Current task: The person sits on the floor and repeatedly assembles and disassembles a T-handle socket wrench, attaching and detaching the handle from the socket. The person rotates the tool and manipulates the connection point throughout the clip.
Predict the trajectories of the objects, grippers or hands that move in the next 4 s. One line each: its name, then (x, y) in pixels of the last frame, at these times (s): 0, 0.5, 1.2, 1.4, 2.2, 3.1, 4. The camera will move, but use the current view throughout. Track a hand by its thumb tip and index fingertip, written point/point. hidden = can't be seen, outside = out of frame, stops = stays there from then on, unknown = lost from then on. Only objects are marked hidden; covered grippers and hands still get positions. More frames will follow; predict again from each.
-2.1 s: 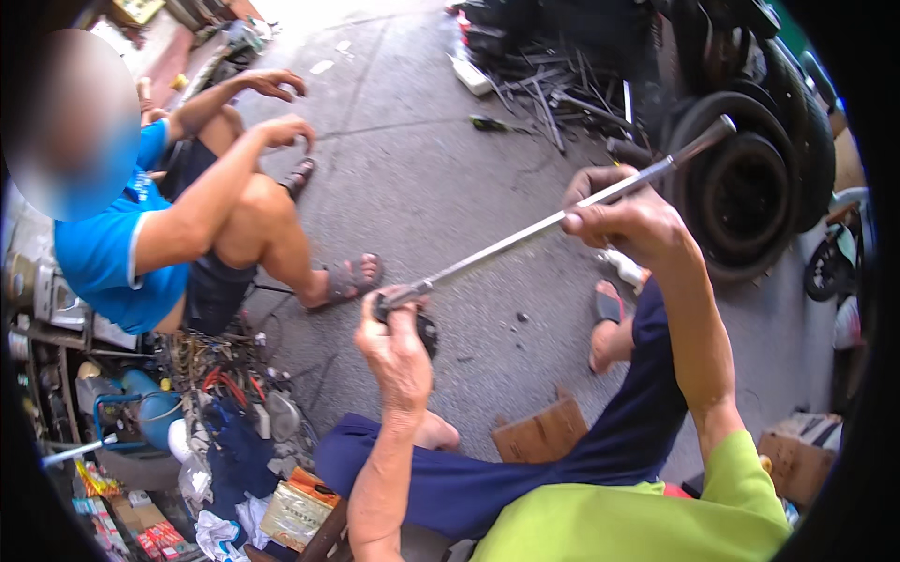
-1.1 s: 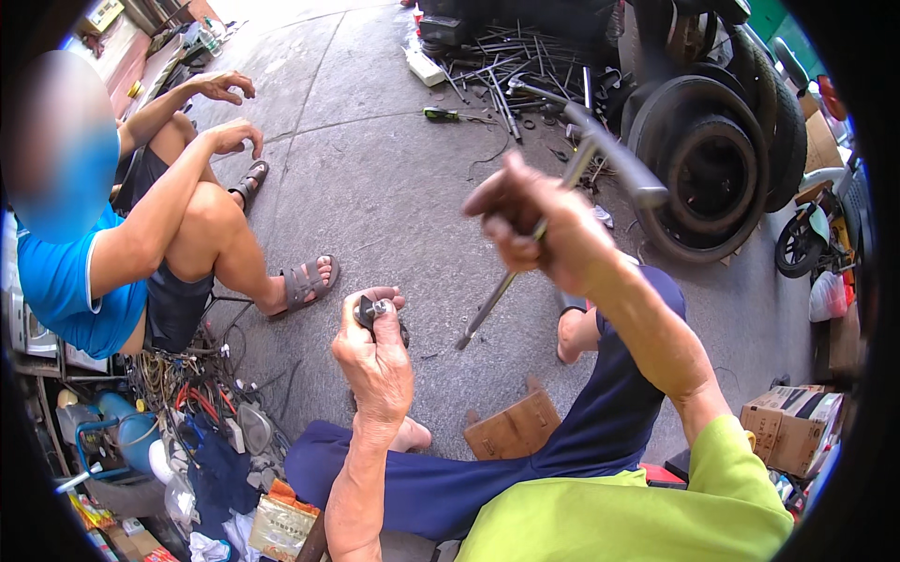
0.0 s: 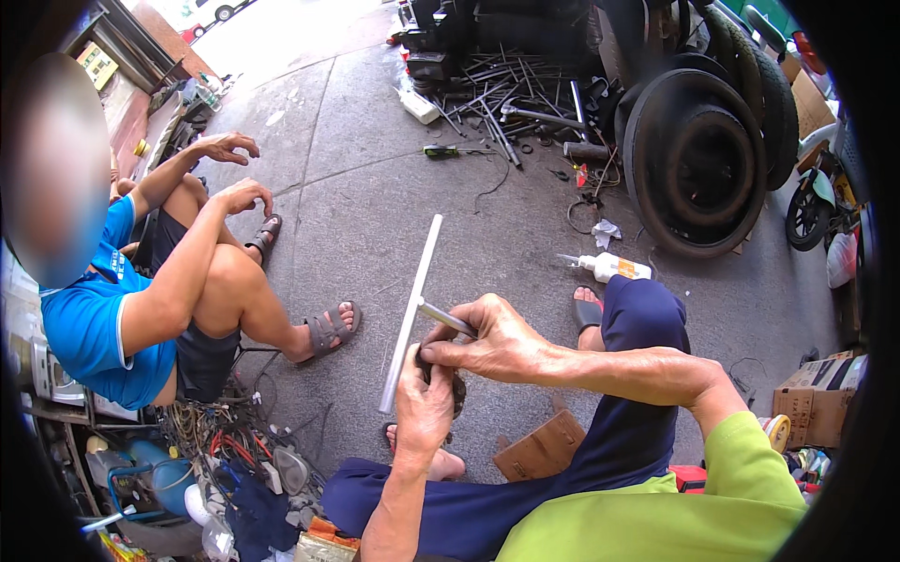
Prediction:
round black horn with bracket: (450, 386) (447, 382) (444, 369) (462, 398) (463, 401) (461, 400) (435, 380)
left hand: (447, 348)/(448, 345) (454, 356)/(457, 361) (454, 354)/(457, 349) (465, 358)/(466, 341) (461, 349)/(468, 348) (450, 357)/(453, 346) (441, 359)/(440, 349)
right hand: (428, 358)/(429, 349) (437, 359)/(437, 353) (432, 351)/(448, 350) (433, 355)/(444, 348) (432, 357)/(453, 346) (427, 357)/(455, 351) (425, 354)/(446, 345)

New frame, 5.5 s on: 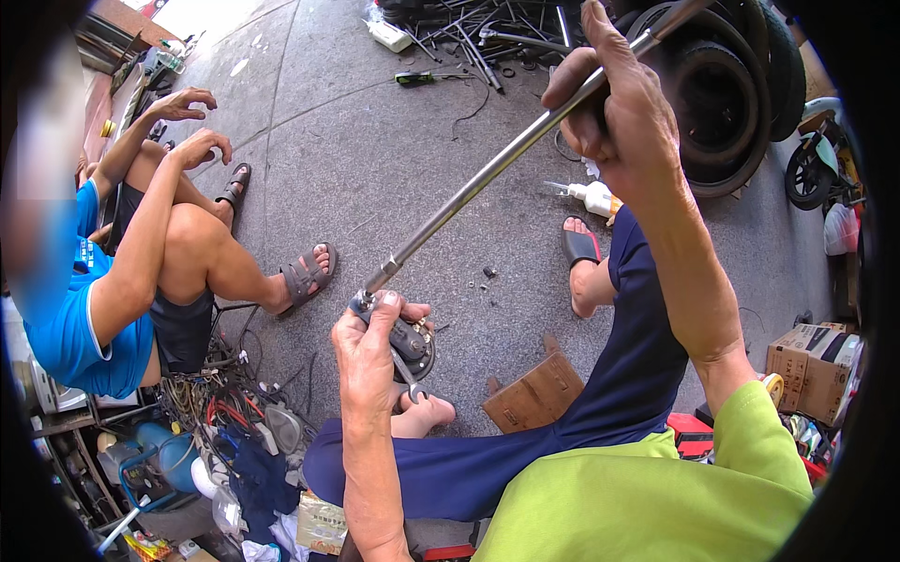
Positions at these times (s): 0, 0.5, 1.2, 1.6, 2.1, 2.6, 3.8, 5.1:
T-handle socket wrench: (513, 155) (493, 163) (491, 171) (481, 176) (477, 184) (451, 181) (433, 195) (433, 190)
round black horn with bracket: (409, 347) (403, 354) (391, 347) (392, 342) (390, 340) (383, 339) (364, 341) (387, 337)
small open-end spanner: (405, 374) (400, 379) (398, 376) (397, 375) (398, 378) (395, 377) (383, 380) (400, 372)
left hand: (392, 292)/(404, 300) (388, 300)/(401, 305) (372, 292)/(387, 305) (369, 290)/(386, 293) (367, 290)/(385, 298) (359, 293)/(372, 293) (331, 296)/(351, 303) (363, 290)/(377, 291)
right hand: (596, 15)/(555, 111) (569, 16)/(530, 116) (602, 17)/(533, 111) (612, 14)/(540, 109) (607, 13)/(548, 113) (538, 73)/(510, 101) (516, 110)/(501, 116) (493, 102)/(454, 95)

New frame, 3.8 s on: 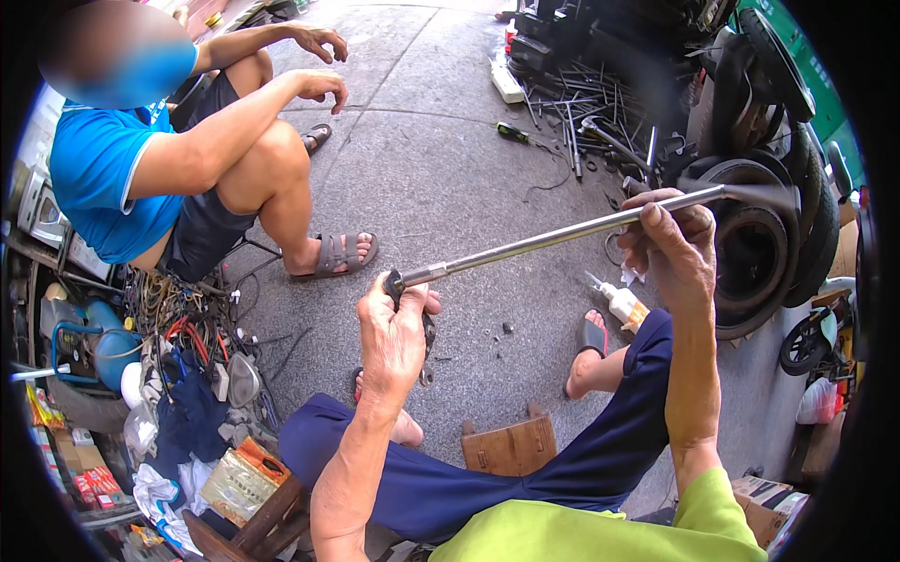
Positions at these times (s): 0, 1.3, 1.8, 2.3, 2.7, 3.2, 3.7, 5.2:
T-handle socket wrench: (562, 235) (569, 230) (581, 235) (579, 230) (582, 241) (583, 233) (580, 233) (599, 223)
round black horn with bracket: (425, 329) (442, 335) (447, 337) (446, 335) (448, 337) (451, 339) (448, 341) (445, 345)
small open-end spanner: (425, 371) (439, 371) (443, 371) (439, 371) (442, 373) (445, 373) (442, 373) (436, 371)
left hand: (417, 276)/(427, 291) (443, 285)/(450, 292) (448, 284)/(458, 293) (446, 284)/(456, 297) (452, 288)/(460, 295) (455, 284)/(470, 293) (457, 289)/(464, 294) (451, 296)/(460, 302)
right hand: (650, 205)/(631, 204) (644, 194)/(611, 175) (634, 207)/(620, 207) (617, 213)/(599, 202) (616, 210)/(601, 209) (620, 207)/(605, 215) (610, 223)/(591, 200) (598, 227)/(581, 200)

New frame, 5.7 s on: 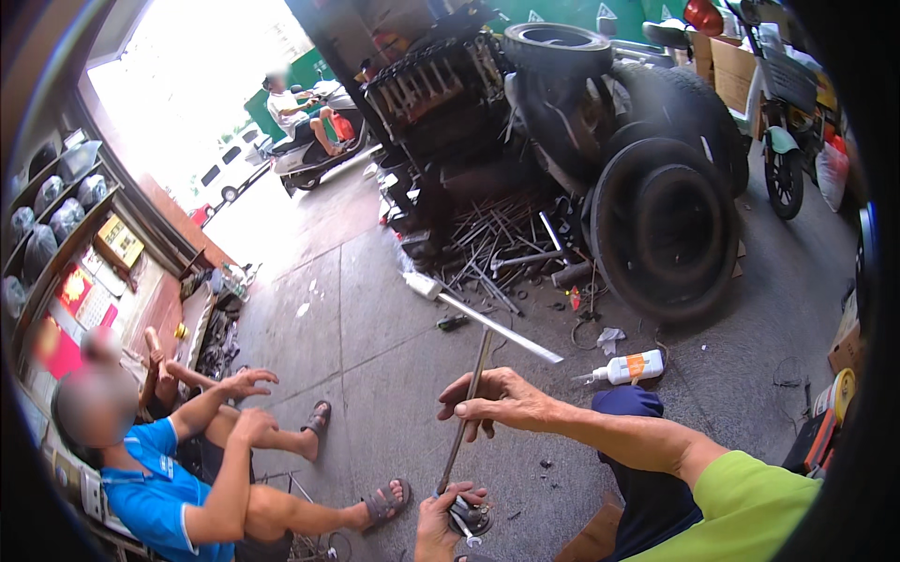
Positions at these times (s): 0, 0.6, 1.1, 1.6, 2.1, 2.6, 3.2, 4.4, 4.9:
T-handle socket wrench: (471, 396) (467, 402) (469, 399) (469, 404) (467, 408) (450, 430) (472, 412) (507, 425) (473, 423)
round black horn with bracket: (471, 516) (472, 511) (467, 509) (466, 505) (455, 509) (412, 499) (528, 516) (536, 514) (454, 502)
small open-end spanner: (464, 530) (468, 523) (465, 525) (466, 520) (458, 524) (489, 529) (523, 532) (527, 526) (457, 522)
left hand: (454, 485)/(468, 485) (455, 479)/(469, 481) (447, 478)/(458, 482) (450, 475)/(460, 478) (438, 480)/(447, 481) (397, 478)/(410, 479) (515, 480)/(529, 486) (532, 480)/(540, 486) (442, 472)/(455, 477)
right hand: (457, 407)/(445, 400) (456, 415)/(456, 410) (462, 413)/(451, 408) (456, 415)/(443, 403) (453, 417)/(456, 418) (449, 427)/(441, 418) (461, 420)/(451, 407) (477, 400)/(494, 407) (496, 381)/(498, 323)

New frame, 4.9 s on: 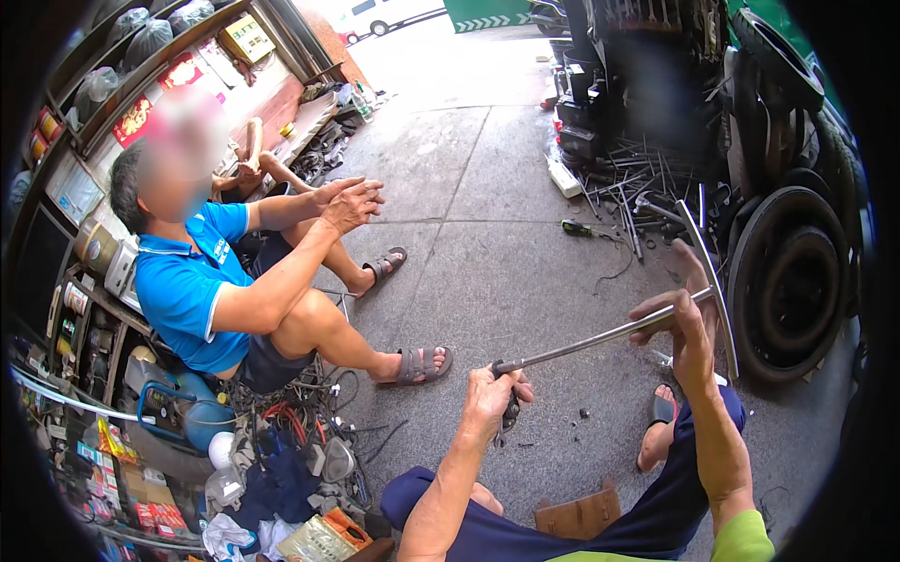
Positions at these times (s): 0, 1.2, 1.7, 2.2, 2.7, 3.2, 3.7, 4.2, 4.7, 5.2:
T-handle socket wrench: (612, 334) (568, 442) (563, 432) (559, 422) (554, 430) (536, 429) (550, 380) (524, 389) (546, 357) (547, 357)
round black horn with bracket: (509, 406) (464, 423) (459, 411) (455, 398) (438, 403) (424, 413) (429, 392) (399, 388) (419, 378) (429, 372)
left hand: (518, 368)/(526, 380) (474, 429)/(472, 433) (469, 417)/(461, 425) (464, 400)/(456, 410) (452, 406)/(444, 413) (435, 415)/(432, 420) (447, 382)/(449, 388) (413, 378)/(414, 391) (430, 370)/(433, 375) (442, 360)/(435, 370)
right hand: (676, 302)/(679, 250) (610, 468)/(627, 442) (604, 456)/(633, 443) (605, 448)/(639, 437) (601, 446)/(642, 438) (592, 439)/(631, 430) (674, 344)/(668, 289) (632, 383)/(617, 323) (657, 337)/(639, 316) (639, 323)/(645, 335)

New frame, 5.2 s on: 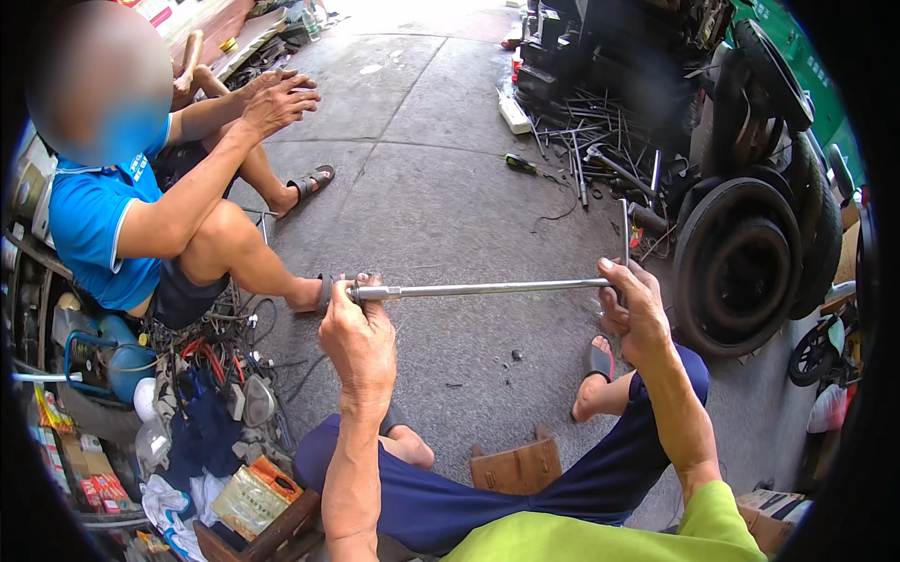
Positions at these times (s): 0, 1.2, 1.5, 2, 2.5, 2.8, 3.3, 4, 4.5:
T-handle socket wrench: (495, 287) (525, 296) (523, 288) (507, 282) (507, 286) (509, 289) (516, 285) (518, 304) (531, 297)
round black horn with bracket: (354, 296) (390, 317) (383, 309) (373, 305) (363, 301) (363, 302) (368, 296) (376, 311) (395, 322)
left hand: (371, 281)/(362, 294) (406, 310)/(411, 316) (402, 304)/(405, 303) (388, 306)/(390, 308) (377, 303)/(369, 293) (376, 296)/(370, 291) (396, 289)/(399, 294) (400, 301)/(397, 296) (409, 331)/(414, 288)
right hand: (606, 260)/(608, 275) (665, 246)/(650, 267) (666, 230)/(656, 254) (624, 236)/(633, 240) (648, 223)/(628, 257) (664, 225)/(643, 265) (662, 233)/(640, 267) (634, 299)/(632, 296) (635, 281)/(643, 282)

